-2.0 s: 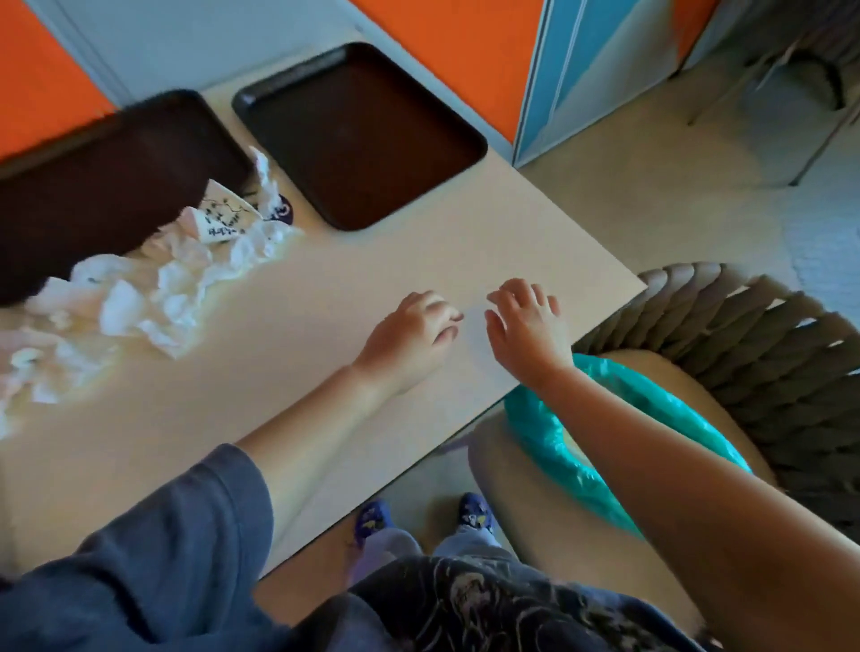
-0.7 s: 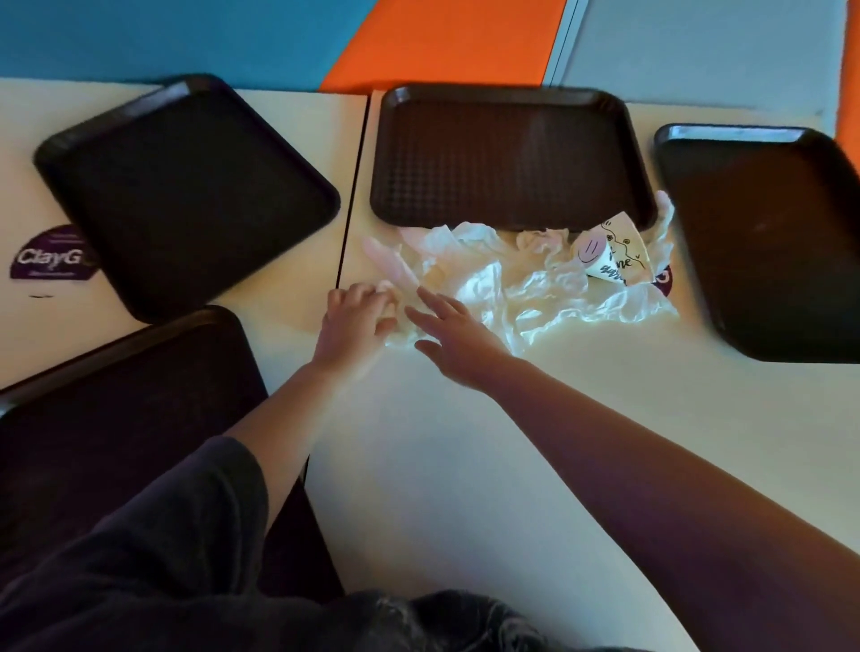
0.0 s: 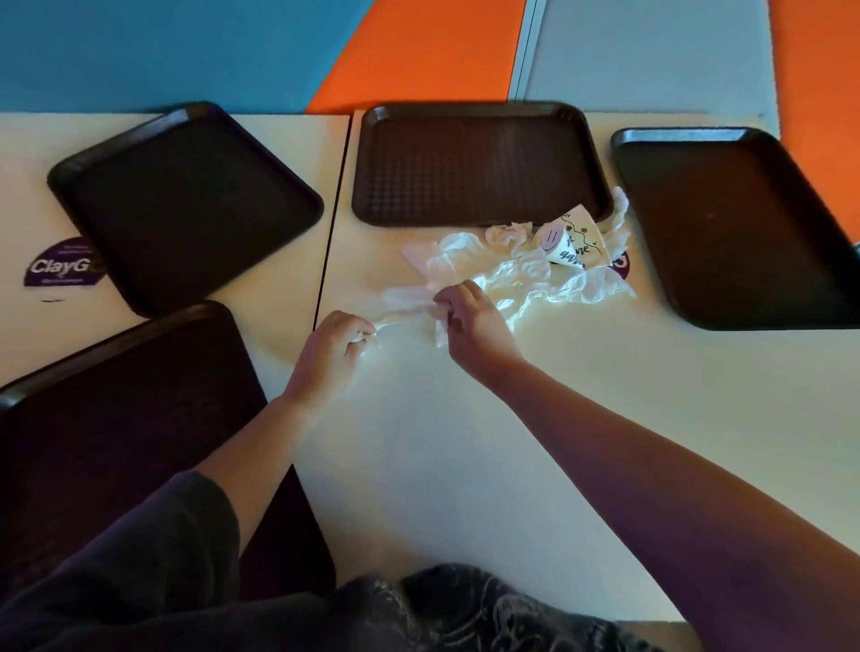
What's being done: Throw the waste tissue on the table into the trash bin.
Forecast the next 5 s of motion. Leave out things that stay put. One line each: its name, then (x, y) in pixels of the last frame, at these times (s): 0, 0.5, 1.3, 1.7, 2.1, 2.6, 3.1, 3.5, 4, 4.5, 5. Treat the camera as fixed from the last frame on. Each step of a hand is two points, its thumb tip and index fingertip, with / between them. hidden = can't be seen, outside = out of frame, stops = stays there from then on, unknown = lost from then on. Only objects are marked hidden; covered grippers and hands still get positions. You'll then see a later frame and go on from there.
crumpled white tissue bunch: (407, 309) (505, 369) outside outside outside outside hidden hidden hidden hidden hidden
small white tissue scrap: (345, 374) (345, 374) (345, 374) (345, 374) (345, 374) (345, 374) (345, 374) (345, 374) (355, 381) (382, 399) hidden
large crumpled white tissue: (464, 272) (464, 272) (464, 272) (464, 272) (464, 272) (464, 272) (464, 272) (464, 272) (464, 272) (469, 350) (577, 418)
left hand: (358, 342)/(372, 334) (464, 387)/(468, 382) (843, 634)/(834, 616) outside outside outside (733, 558)/(753, 516) (440, 427)/(448, 394) (351, 393)/(359, 370) (369, 407)/(383, 401) (487, 452)/(506, 434)
right hand: (460, 316)/(440, 303) (589, 376)/(562, 363) outside outside outside outside (791, 549)/(796, 502) (521, 435)/(528, 385) (433, 376)/(430, 334) (469, 411)/(444, 403) (592, 487)/(560, 453)

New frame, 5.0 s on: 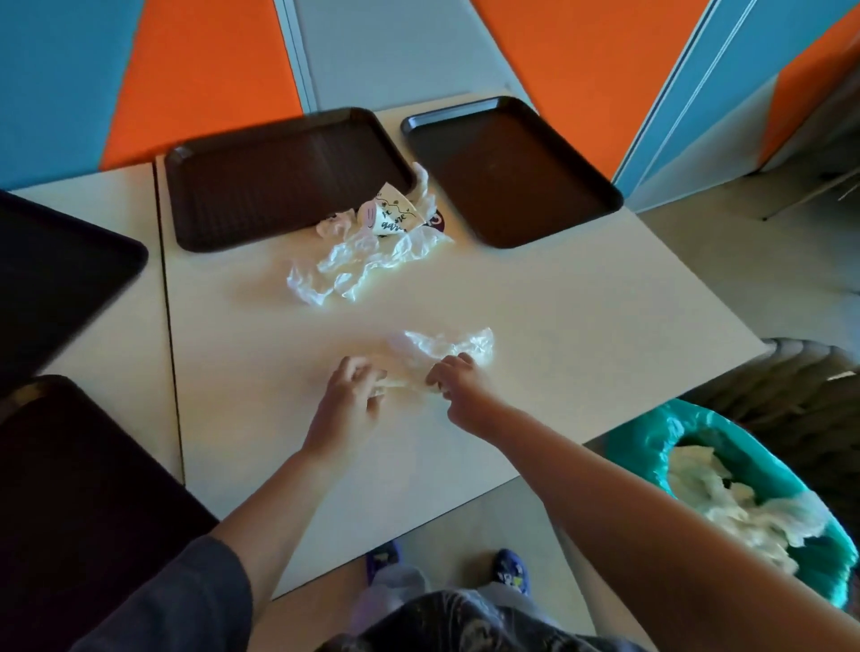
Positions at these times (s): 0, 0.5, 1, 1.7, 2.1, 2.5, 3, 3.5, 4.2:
large crumpled white tissue: (441, 350) (525, 350) (601, 368) (781, 494) (803, 518) (738, 516) (747, 517) hidden hidden
left hand: (372, 402)/(383, 380) (510, 394)/(542, 346) (596, 388)/(590, 361) (755, 436)/(758, 442) (747, 483)/(755, 473) (708, 494)/(700, 502) (739, 484)/(733, 484) (633, 380)/(635, 361) (369, 321)/(359, 294)
right hand: (462, 393)/(433, 379) (572, 411)/(534, 393) (657, 417)/(640, 414) (809, 504)/(784, 498) (818, 560)/(837, 535) (740, 531)/(745, 518) (776, 499)/(767, 490) (692, 370)/(685, 350) (422, 325)/(430, 293)

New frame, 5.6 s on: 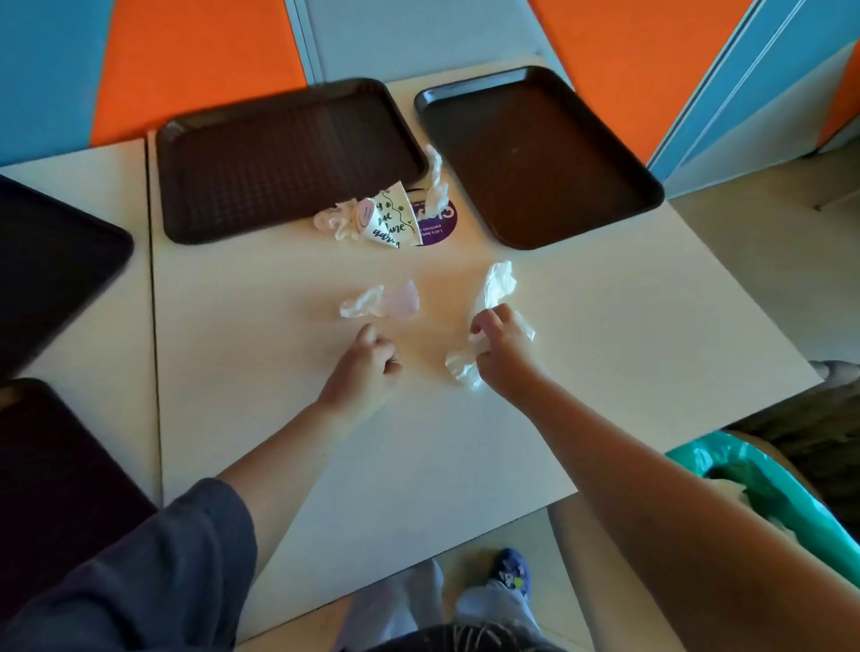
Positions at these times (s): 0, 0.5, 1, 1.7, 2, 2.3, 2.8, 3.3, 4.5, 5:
long crumpled white tissue: (486, 323) (593, 382) (710, 441) (822, 544) (820, 577) (797, 564) (764, 572) (799, 571) hidden hidden
small twisted white tissue: (379, 302) (379, 302) (379, 302) (379, 302) (379, 302) (379, 302) (379, 302) (379, 302) (397, 290) (370, 288)
left hand: (385, 364)/(385, 373) (490, 366)/(499, 368) (665, 405)/(666, 387) (774, 480)/(786, 475) (772, 497)/(764, 507) (788, 549)/(781, 535) (731, 554)/(729, 561) (764, 463)/(770, 442) (392, 299)/(393, 288) (357, 300)/(357, 300)
right hand: (498, 355)/(474, 331) (613, 412)/(592, 418) (738, 459)/(713, 457) (855, 594)/(846, 570) outside/(854, 592) (794, 573)/(779, 568) (782, 594)/(765, 582) (799, 457)/(792, 439) (419, 274)/(416, 250) (370, 222)/(371, 221)

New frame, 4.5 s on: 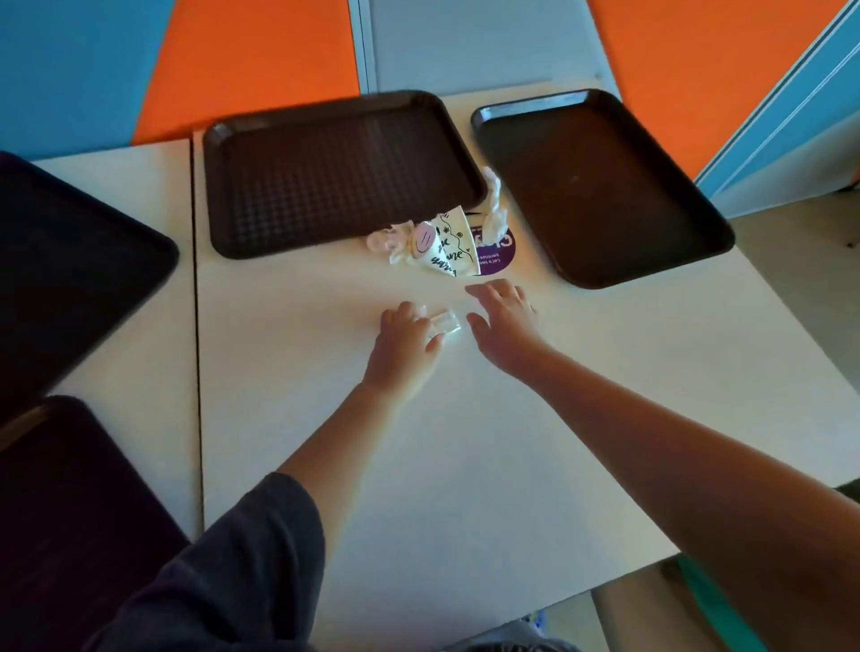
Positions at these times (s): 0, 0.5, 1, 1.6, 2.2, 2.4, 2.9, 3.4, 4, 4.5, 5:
small twisted white tissue: (441, 323) (414, 320) (409, 333) (470, 364) (783, 499) outside outside hidden hidden hidden hidden
printed paper cup: (447, 243) (440, 232) (433, 270) (528, 330) (822, 533) outside outside outside stops
crumpled stained tissue: (391, 242) (391, 242) (391, 242) (391, 242) (391, 242) (391, 242) (391, 242) (391, 242) (391, 242) (391, 242) (395, 291)
left hand: (437, 334)/(437, 321) (399, 331)/(400, 332) (395, 339)/(391, 345) (449, 362)/(464, 362) (803, 516)/(789, 507) outside outside (817, 542)/(812, 525) (485, 352)/(485, 337) (441, 293)/(403, 256) (378, 303)/(387, 287)
right hand: (470, 312)/(467, 285) (418, 251)/(417, 249) (450, 273)/(438, 280) (558, 359)/(543, 359) outside outside outside outside (592, 364)/(591, 343) (464, 275)/(459, 255) (434, 256)/(418, 251)

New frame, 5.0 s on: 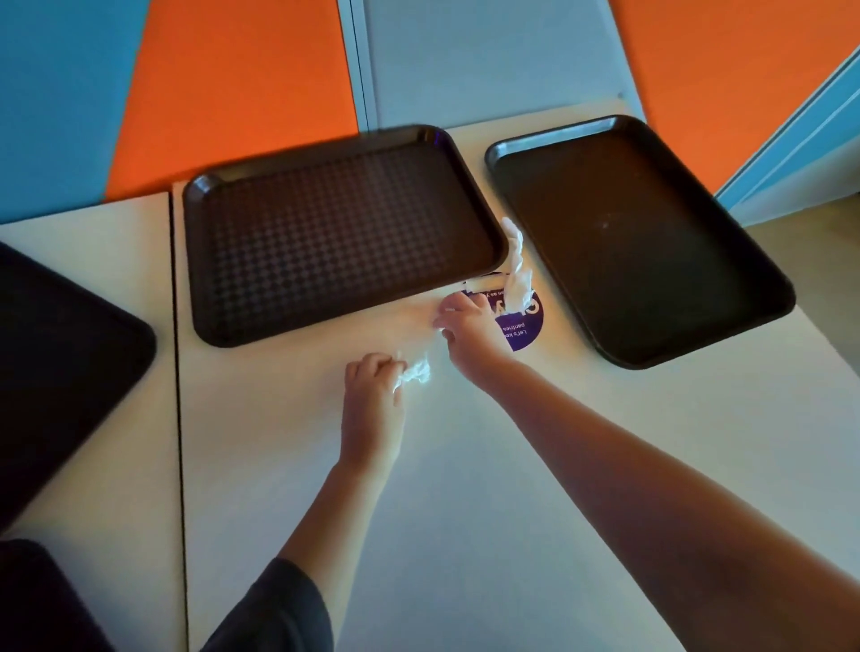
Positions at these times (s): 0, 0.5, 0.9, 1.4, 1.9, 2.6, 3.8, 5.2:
crumpled stained tissue: (411, 371) (458, 413) (596, 472) outside outside hidden hidden hidden
tiny white tissue wad: (442, 323) (522, 396) (679, 483) outside hidden hidden hidden hidden
thin twisted white tissue: (516, 268) (516, 268) (516, 268) (516, 268) (516, 268) (516, 268) (518, 252) (801, 549)
left hand: (392, 387)/(402, 368) (431, 428)/(450, 415) (579, 477)/(602, 444) outside outside (843, 580)/(820, 551) (520, 313)/(530, 291) (786, 557)/(807, 556)
right hand: (454, 326)/(435, 318) (547, 399)/(516, 391) (713, 498)/(672, 478) outside outside outside (554, 416)/(555, 362) (805, 559)/(788, 541)

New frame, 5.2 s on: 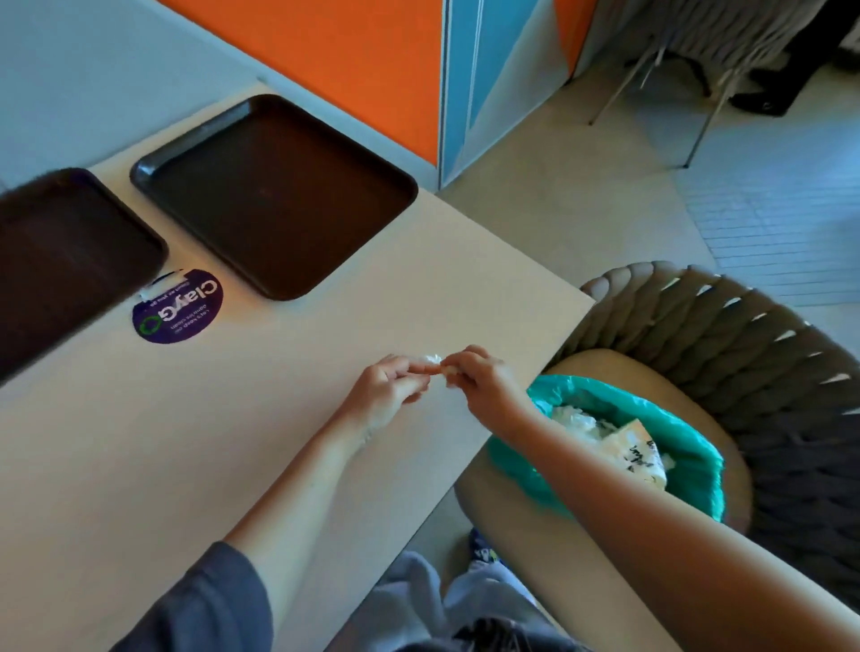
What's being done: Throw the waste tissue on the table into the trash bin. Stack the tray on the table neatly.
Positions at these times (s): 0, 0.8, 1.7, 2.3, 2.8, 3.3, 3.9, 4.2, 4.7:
thin twisted white tissue: (435, 367) (663, 436) (605, 448) hidden hidden hidden hidden hidden hidden
dark brown plastic tray: (274, 194) (274, 194) (274, 194) (274, 194) (301, 210) (349, 250) (357, 287) (371, 327) (356, 363)
left hand: (426, 378)/(441, 369) (533, 389)/(524, 360) (530, 398)/(525, 370) (336, 313)/(328, 278) (336, 332)/(344, 314) (423, 358)/(426, 342) (318, 325)/(311, 301) (255, 323)/(217, 294) (182, 392)/(164, 393)
right hand: (452, 373)/(444, 366) (641, 450)/(635, 452) (616, 398)/(609, 405) (492, 332)/(493, 333) (435, 319)/(436, 312) (439, 314)/(463, 296) (485, 339)/(482, 329) (502, 347)/(503, 333) (490, 331)/(494, 325)

